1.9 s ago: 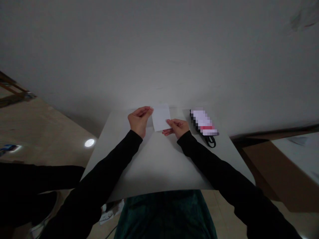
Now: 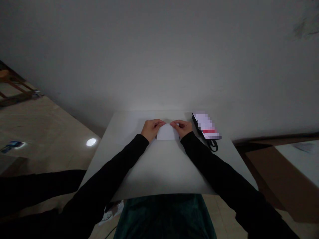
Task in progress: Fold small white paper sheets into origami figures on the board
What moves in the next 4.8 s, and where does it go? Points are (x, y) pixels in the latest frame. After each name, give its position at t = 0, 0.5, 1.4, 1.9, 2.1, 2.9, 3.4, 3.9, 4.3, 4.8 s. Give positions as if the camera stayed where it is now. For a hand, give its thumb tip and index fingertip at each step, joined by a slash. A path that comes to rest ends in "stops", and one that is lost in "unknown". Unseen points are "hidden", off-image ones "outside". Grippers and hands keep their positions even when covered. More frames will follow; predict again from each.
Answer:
left hand: (164, 123)/(165, 125) (164, 122)/(162, 125) (163, 121)/(162, 124) (160, 120)/(161, 122) (160, 119)/(161, 121) (160, 121)/(163, 117) (165, 124)/(165, 122) (165, 129)/(166, 128) (159, 131)/(155, 132) (154, 137)/(159, 136)
right hand: (171, 123)/(171, 125) (170, 124)/(171, 125) (173, 121)/(174, 123) (171, 123)/(172, 125) (171, 123)/(172, 125) (173, 122)/(173, 123) (173, 122)/(173, 123) (177, 118)/(174, 120) (181, 139)/(170, 133) (173, 144)/(170, 146)

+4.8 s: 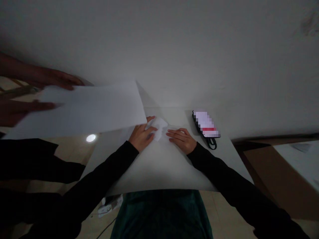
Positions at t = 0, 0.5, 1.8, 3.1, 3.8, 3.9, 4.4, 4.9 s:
small white origami paper: (161, 130) (165, 135) (170, 134) (163, 135) (164, 137) stops
left hand: (153, 134)/(158, 132) (161, 147)/(164, 145) (165, 143)/(168, 141) (161, 149)/(163, 149) (161, 149)/(166, 147) (161, 149)/(166, 147) (161, 149)/(167, 148) (164, 149)/(167, 149)
right hand: (172, 141)/(170, 143) (173, 138)/(172, 139) (184, 132)/(183, 136) (170, 135)/(173, 138) stops

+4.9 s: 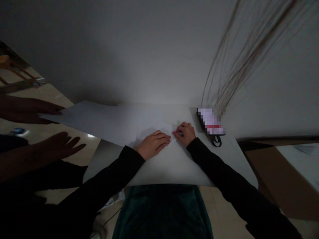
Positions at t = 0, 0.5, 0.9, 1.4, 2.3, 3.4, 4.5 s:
right hand: (174, 133)/(176, 134) (176, 133)/(176, 134) (176, 133)/(174, 134) (175, 132)/(173, 133) (175, 132)/(174, 132) (178, 145)/(173, 143) (184, 140)/(181, 141)

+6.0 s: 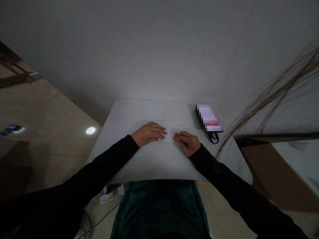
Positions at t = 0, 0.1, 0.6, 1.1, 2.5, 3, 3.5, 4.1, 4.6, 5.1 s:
left hand: (161, 139)/(165, 140) (162, 140)/(165, 141) (167, 131)/(163, 133) (169, 129)/(166, 130) (161, 145)/(169, 146) (160, 148)/(168, 147) (161, 149)/(172, 142) (163, 147)/(173, 143) (163, 146)/(174, 143) (169, 145)/(171, 145)
right hand: (182, 142)/(173, 140) (182, 141)/(174, 141) (180, 142)/(173, 143) (180, 143)/(172, 142) (173, 132)/(175, 132) stops

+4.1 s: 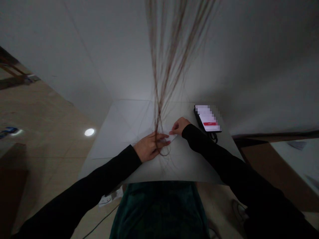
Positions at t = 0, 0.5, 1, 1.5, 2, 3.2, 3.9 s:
left hand: (162, 148)/(172, 144) (162, 147)/(172, 144) (168, 146)/(169, 145) (171, 145)/(168, 144) (169, 145)/(168, 144) (161, 149)/(170, 144) (164, 137)/(159, 137)
right hand: (170, 134)/(173, 132) (170, 134)/(172, 132) (170, 134)/(172, 132) (169, 134)/(172, 132) (172, 143)/(170, 142) (177, 147)/(170, 144) (177, 146)/(169, 144)

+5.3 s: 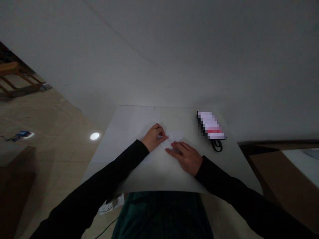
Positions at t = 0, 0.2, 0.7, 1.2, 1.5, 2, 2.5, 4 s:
left hand: (168, 137)/(165, 138) (167, 137)/(165, 137) (166, 140)/(165, 135) (166, 140)/(164, 138) (166, 139)/(164, 138) (155, 130)/(155, 138) (157, 158)/(144, 153) (163, 142)/(160, 138)

